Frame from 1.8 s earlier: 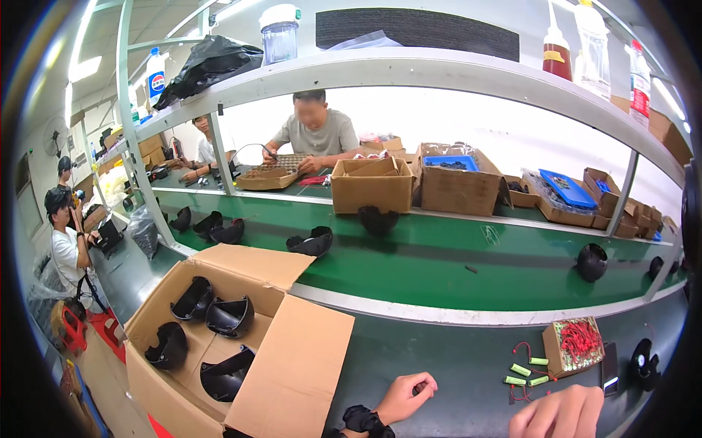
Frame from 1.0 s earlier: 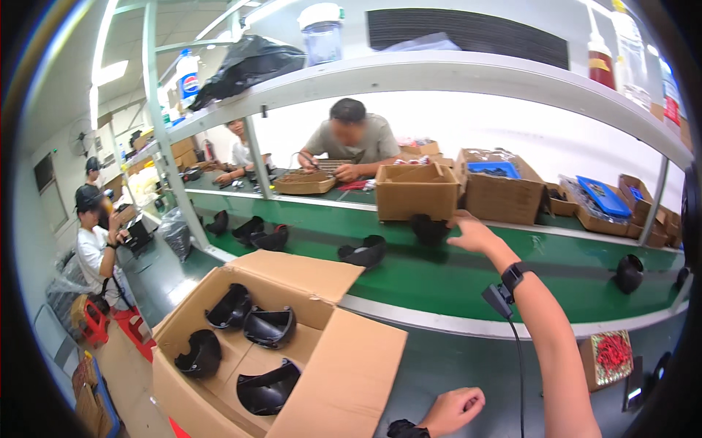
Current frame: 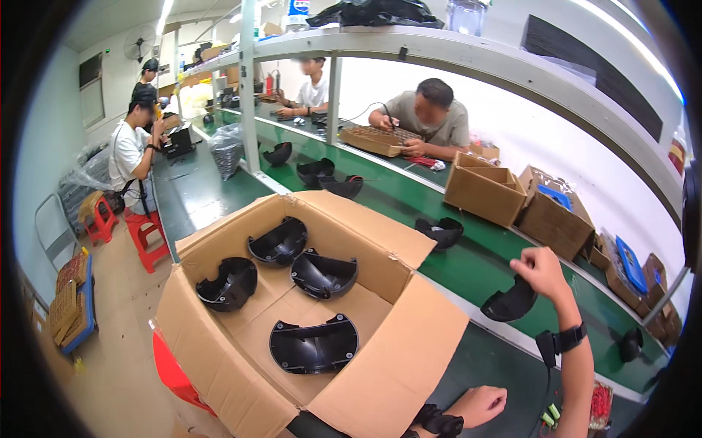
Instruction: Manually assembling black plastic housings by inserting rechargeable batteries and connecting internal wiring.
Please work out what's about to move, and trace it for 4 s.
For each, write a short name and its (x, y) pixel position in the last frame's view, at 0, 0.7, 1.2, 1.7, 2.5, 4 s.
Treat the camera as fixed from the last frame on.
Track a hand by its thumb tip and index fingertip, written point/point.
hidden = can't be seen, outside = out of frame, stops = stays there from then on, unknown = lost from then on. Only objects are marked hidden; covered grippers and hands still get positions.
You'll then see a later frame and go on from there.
black plastic half-shell: (510, 301) (553, 355) stops
black half-shell with wire: (440, 231) (440, 231) (447, 238) (492, 281) (511, 400) (505, 418)
left hand: (503, 402)/(499, 402) (502, 401)/(498, 401) (496, 406)/(494, 401) (499, 406)/(496, 405) (498, 427)/(509, 410) outside
right hand: (513, 266)/(529, 272) (540, 282)/(536, 271) (458, 244)/(455, 241) (494, 274)/(499, 285) (505, 420)/(500, 412) (573, 411)/(578, 402)

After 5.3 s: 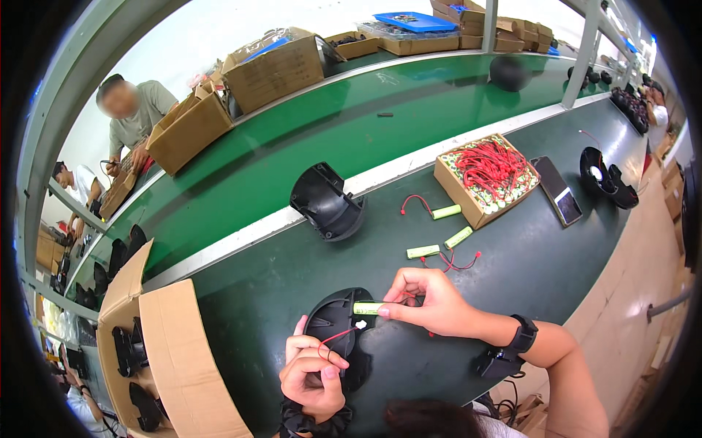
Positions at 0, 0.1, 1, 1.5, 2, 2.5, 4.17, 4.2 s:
black half-shell with wire: (338, 332) (338, 332) (364, 336) (360, 333) (373, 330) (362, 335) (365, 350) (364, 350)
green battery with red lead: (371, 309) (371, 309) (399, 309) (401, 313) (404, 310) (382, 317) (386, 332) (386, 332)
left hand: (334, 361)/(332, 365) (336, 362)/(333, 366) (387, 362)/(377, 372) (383, 360)/(370, 369) (391, 361)/(380, 373) (387, 374)/(386, 372) (400, 388)/(395, 389) (400, 388)/(394, 389)
right hand: (380, 311)/(390, 307) (381, 312)/(390, 308) (395, 309)/(399, 304) (407, 309)/(389, 266) (397, 315)/(380, 286) (390, 323)/(374, 293) (393, 341)/(363, 320) (392, 341)/(363, 320)

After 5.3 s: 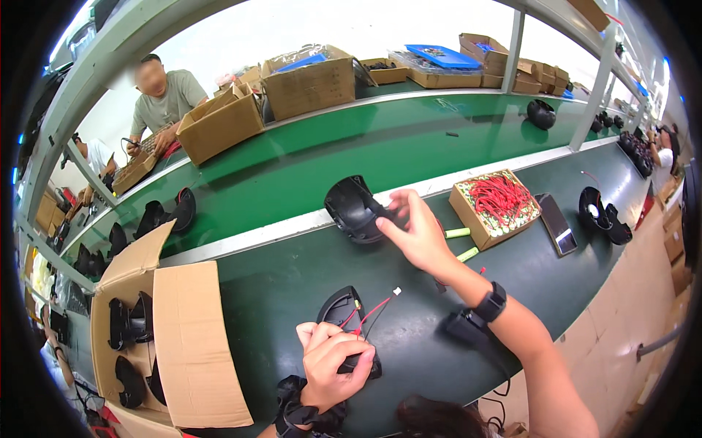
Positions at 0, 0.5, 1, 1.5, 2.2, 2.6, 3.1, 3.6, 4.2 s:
black plastic half-shell: (358, 209) (355, 261) (387, 317) (389, 322) (391, 330) (393, 331) (378, 274) (365, 224) (353, 134)
black half-shell with wire: (347, 326) (336, 324) (339, 324) (341, 325) (345, 330) (349, 329) (342, 266) (337, 211) (329, 136)
green battery with red lead: (358, 304) (342, 298) hidden hidden hidden hidden hidden hidden hidden
left hand: (373, 350)/(369, 351) (362, 338)/(358, 338) (372, 340)/(368, 339) (379, 348)/(369, 345) (382, 356)/(373, 355) (372, 351)/(369, 351) (290, 351)/(292, 310) (286, 314)/(291, 290) (310, 322)/(306, 307)
right hand: (380, 223)/(395, 199) (390, 270)/(386, 239) (399, 354)/(392, 273) (399, 372)/(381, 279) (398, 378)/(376, 283) (425, 349)/(382, 283) (398, 385)/(341, 313) (357, 267)/(378, 198) (329, 145)/(364, 126)

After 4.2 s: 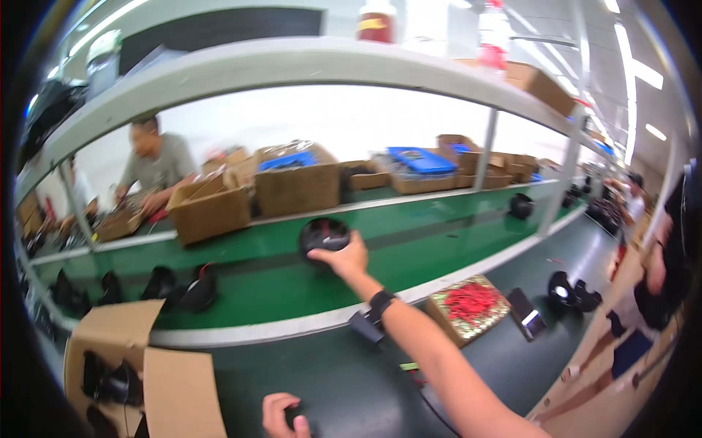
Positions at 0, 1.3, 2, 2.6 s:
black plastic half-shell: (335, 242) (357, 235) stops
black half-shell with wire: (313, 243) (336, 237) stops
black half-shell with wire: (197, 290) (203, 296) (329, 406) (343, 402)
left hand: (301, 414)/(296, 402) (325, 408)/(309, 395) (354, 434)/(342, 415) outside/(360, 430)
right hand: (313, 253)/(346, 236) (232, 293)/(233, 287) (357, 404)/(348, 404) (377, 426)/(371, 417)

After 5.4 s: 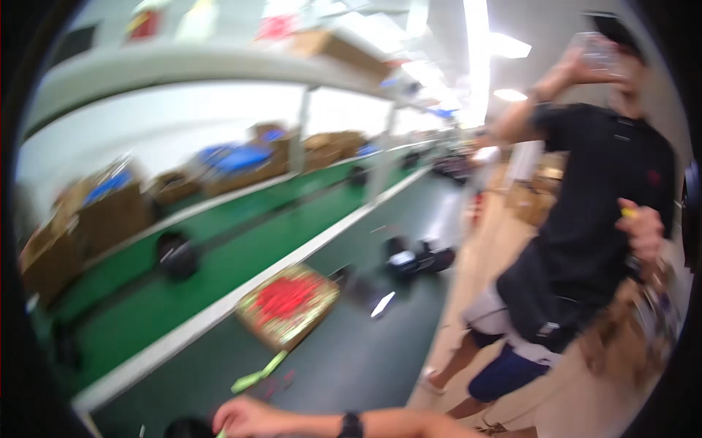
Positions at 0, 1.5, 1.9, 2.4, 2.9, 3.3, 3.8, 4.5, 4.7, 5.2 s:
black half-shell with wire: (189, 429) outside outside outside outside outside outside outside outside outside
green battery with red lead: (222, 433) outside (217, 437) outside outside outside outside outside outside hidden
right hand: (225, 435)/(216, 429) (227, 437)/outside (225, 436)/(225, 437) outside/(211, 432) outside (232, 427)/(215, 416) outside outside/(211, 428) outside outside

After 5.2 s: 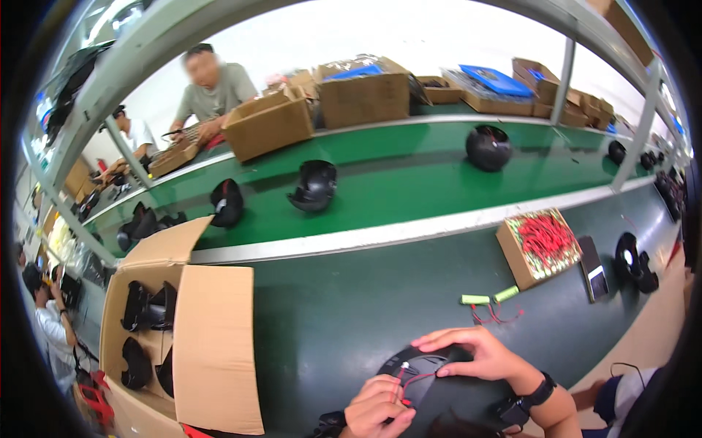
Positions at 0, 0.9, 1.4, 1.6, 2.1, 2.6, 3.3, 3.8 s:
black half-shell with wire: (411, 374) (419, 379) (412, 380) (412, 375) (397, 370) (359, 357) (347, 359) (359, 361)
green battery with red lead: hidden hidden hidden (440, 370) (414, 359) (385, 344) (372, 341) (387, 342)
black plastic half-shell: (314, 185) (314, 185) (314, 185) (314, 185) (314, 185) (314, 185) (403, 335) (414, 364)
left hand: (417, 407)/(403, 413) (422, 406)/(407, 417) (413, 417)/(403, 426) (416, 417)/(395, 423) (410, 407)/(396, 415) (360, 377)/(358, 393) (339, 371)/(345, 388) (367, 379)/(364, 392)
right hand: (439, 376)/(423, 351) (434, 380)/(426, 358) (439, 388)/(421, 362) (438, 380)/(421, 357) (428, 370)/(413, 347) (371, 161)/(380, 153) (447, 343)/(433, 323) (412, 357)/(418, 320)

